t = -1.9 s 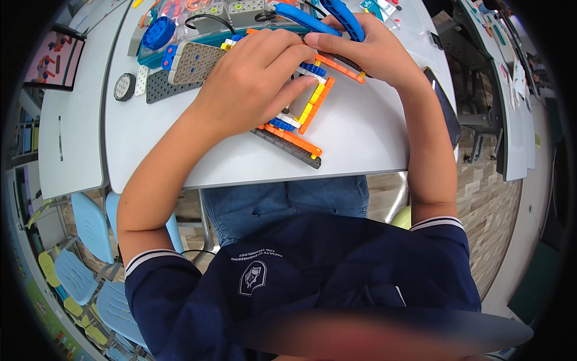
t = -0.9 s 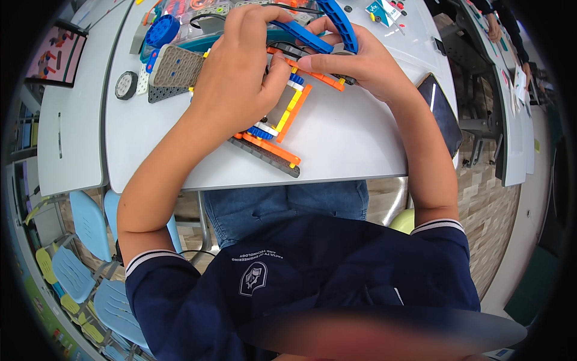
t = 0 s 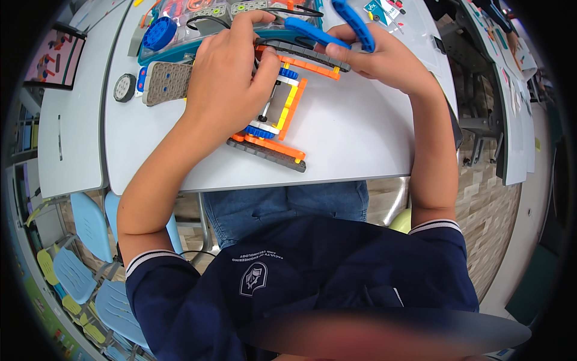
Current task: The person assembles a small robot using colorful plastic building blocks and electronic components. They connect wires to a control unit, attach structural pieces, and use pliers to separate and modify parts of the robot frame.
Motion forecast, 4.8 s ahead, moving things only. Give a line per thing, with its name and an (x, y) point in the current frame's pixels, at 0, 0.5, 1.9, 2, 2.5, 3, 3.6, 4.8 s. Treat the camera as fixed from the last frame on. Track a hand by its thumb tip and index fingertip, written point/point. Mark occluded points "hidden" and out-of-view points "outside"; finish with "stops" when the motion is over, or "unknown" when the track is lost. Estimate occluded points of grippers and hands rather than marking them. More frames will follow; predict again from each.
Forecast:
blue-handled gray pliers: (348, 36) (360, 30) (360, 28) (360, 28) (361, 28) (361, 28) (361, 36) (369, 39)
colorful robot frame assembly: (252, 99) (249, 91) (248, 82) (248, 82) (248, 85) (248, 85) (246, 81) (243, 110)
dark gray perforated beam with orange link: (305, 53) (292, 39) (284, 23) (284, 23) (286, 27) (286, 27) (281, 19) (296, 29)
left hand: (270, 50)/(269, 20) (259, 44)/(258, 18) (248, 32)/(245, 15) (248, 32)/(245, 17) (248, 35)/(248, 24) unknown
right hand: (321, 61)/(322, 51) (325, 63)/(331, 44) (320, 32)/(317, 23) (320, 32)/(319, 23) (325, 34)/(325, 26) (327, 34)/(324, 27) (316, 30)/(319, 21) (323, 35)/(326, 14)

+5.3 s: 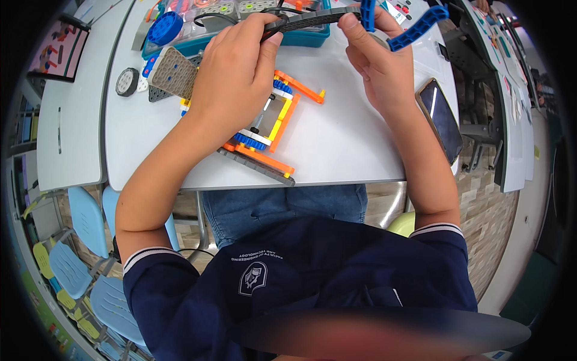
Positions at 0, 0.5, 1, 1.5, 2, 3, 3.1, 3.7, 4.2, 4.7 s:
blue-handled gray pliers: (384, 32) (406, 30) (403, 29) (437, 25) (440, 34) (402, 32) (404, 29) (378, 28) (358, 37) (362, 30)
dark gray perforated beam with orange link: (308, 20) (324, 18) (327, 22) (385, 23) (380, 42) (331, 35) (325, 28) (291, 18) (269, 19) (276, 19)
small lime green pin: hidden hidden hidden (320, 42) (310, 61) (280, 117) (279, 117) (298, 96) hidden hidden
small lime green pin: hidden hidden hidden (309, 47) (330, 74) (276, 127) (276, 127) (296, 108) hidden hidden
left hand: (278, 39)/(273, 27) (289, 40)/(282, 25) (294, 45)/(285, 27) (279, 34)/(283, 13) (291, 46)/(304, 37) (301, 30)/(338, 62) (294, 26)/(335, 58) (288, 30)/(308, 20) (286, 28)/(285, 19) (284, 30)/(292, 28)
right hand: (338, 18)/(344, 17) (375, 5)/(373, 12) (346, 11)/(349, 13) (418, 8)/(415, 12) (397, 13)/(410, 6) (370, 8)/(358, 4) (399, 1)/outside (359, 10)/(344, 2) (368, 27)/(319, 9) (374, 30)/(330, 3)

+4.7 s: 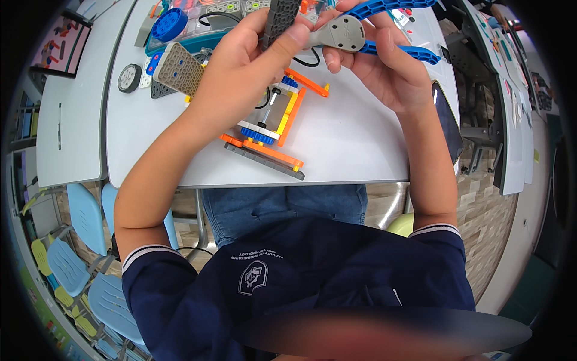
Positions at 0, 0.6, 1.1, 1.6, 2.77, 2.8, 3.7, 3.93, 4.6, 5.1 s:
blue-handled gray pliers: (366, 31) (378, 25) (366, 33) (377, 32) (367, 23) (366, 25) (366, 21) (364, 22) (352, 27) (366, 32)
dark gray perforated beam with orange link: (280, 18) (287, 20) (283, 22) (280, 20) (265, 16) (261, 16) (208, 25) (213, 29) (229, 32) (258, 38)
small lime green pin: hidden (291, 88) (286, 87) (275, 87) (293, 83) (303, 80) hidden hidden hidden hidden
small lime green pin: hidden (288, 96) (283, 95) (272, 95) (293, 95) (305, 92) (282, 41) (280, 42) (287, 44) (298, 55)
left hand: (289, 29)/(296, 27) (297, 39)/(302, 19) (296, 41)/(296, 22) (297, 33)/(301, 21) (274, 24)/(292, 14) (273, 22)/(289, 11) (270, 24)/outside (272, 30)/outside (281, 31)/outside (296, 40)/outside
right hand: (378, 31)/(335, 4) (344, 37)/(342, 2) (337, 54)/outside (341, 55)/outside (362, 60)/outside (361, 60)/outside (366, 44)/outside (359, 46)/outside (337, 65)/outside (356, 43)/(389, 16)

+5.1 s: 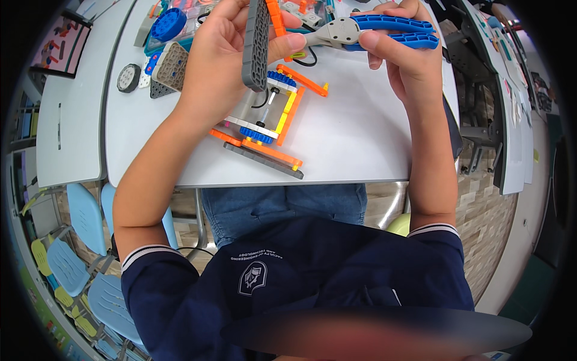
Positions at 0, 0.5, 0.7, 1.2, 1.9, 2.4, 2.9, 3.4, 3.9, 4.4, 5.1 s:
blue-handled gray pliers: (365, 32) (376, 30) (407, 14) (371, 26) (407, 42) (355, 55) (407, 17) (375, 19) (410, 17) (384, 37) (375, 31)
dark gray perforated beam with orange link: (258, 38) (250, 31) (218, 26) (278, 39) (271, 37) (288, 50) (286, 49) (285, 52) (261, 43) (258, 36) (259, 39)
small lime green pin: hidden hidden (345, 4) (306, 36) (301, 32) (321, 51) hidden hidden hidden hidden hidden
small lime green pin: (298, 55) (298, 55) (280, 38) (294, 58) (288, 56) (304, 76) (301, 71) (303, 75) (304, 65) (301, 39) (306, 40)
left hand: (295, 40)/outside (288, 32)/outside (276, 22)/outside (290, 41)/outside (284, 36)/(261, 1) (307, 51)/(289, 13) (305, 45)/(289, 13) (309, 49)/(298, 15) (296, 38)/(289, 7) (300, 46)/(299, 23) (306, 45)/(303, 29)
right hand: (355, 43)/(389, 16) (393, 23)/(416, 12) (420, 7)/(431, 7) (376, 27)/(393, 14) (387, 13)/outside (329, 60)/(320, 41) (399, 17)/(398, 9) (378, 30)/(377, 10) (376, 15)/outside (393, 33)/outside (449, 45)/outside

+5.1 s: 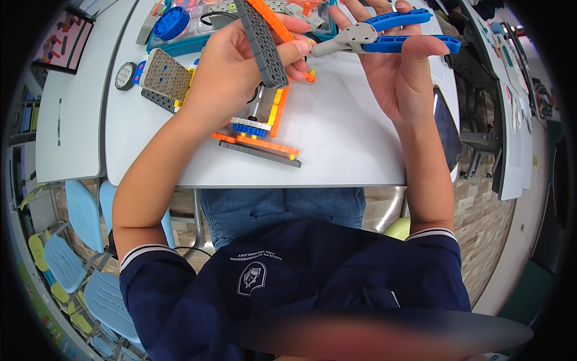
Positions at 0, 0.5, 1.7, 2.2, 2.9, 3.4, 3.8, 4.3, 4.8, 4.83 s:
blue-handled gray pliers: (379, 35) (380, 30) (376, 38) (388, 40) (390, 40) (394, 40) (414, 33) (398, 39) (387, 41) (387, 41)
dark gray perforated beam with orange link: (261, 40) (264, 44) (274, 51) (283, 51) (295, 53) (297, 59) (313, 39) (311, 17) (299, 29) (299, 30)
small lime green pin: (309, 42) hidden hidden hidden hidden hidden (347, 43) (332, 59) hidden hidden
left hand: (308, 48)/(306, 31) (309, 48)/(307, 30) (319, 64)/(313, 40) (327, 66)/(316, 42) (330, 71)/(323, 48) (329, 72)/(326, 50) (307, 52)/(307, 37) (282, 32)/(295, 28) (303, 79)/(293, 28) (303, 78)/(292, 28)
right hand: (452, 52)/outside (441, 39)/outside (419, 30)/(385, 14) (437, 38)/(401, 20) (447, 41)/(401, 21) (450, 39)/(407, 20) (472, 34)/(430, 14) (455, 39)/(410, 19) (445, 40)/(399, 23) (445, 40)/(399, 23)

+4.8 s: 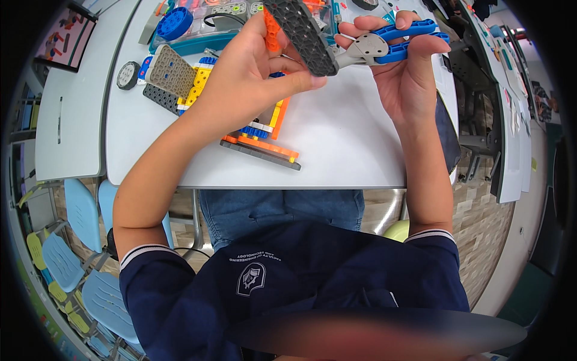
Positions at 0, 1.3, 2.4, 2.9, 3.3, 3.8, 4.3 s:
blue-handled gray pliers: (388, 45) (391, 48) (396, 49) (368, 68) (362, 69) (391, 50) (380, 50)
dark gray perforated beam with orange link: (301, 32) (300, 36) (303, 36) (297, 35) (302, 39) (306, 38) (319, 45)
left hand: (305, 81)/(294, 31) (305, 84)/(290, 29) (307, 86)/(296, 34) (302, 78)/(286, 27) (309, 85)/(299, 29) (311, 87)/(308, 33) (310, 88)/(313, 44)
right hand: (445, 44)/(399, 27) (456, 54)/(389, 19) (420, 35)/(391, 7) (323, 70)/(319, 46) (325, 74)/(316, 57) (350, 47)/(346, 27) (338, 48)/(340, 29)

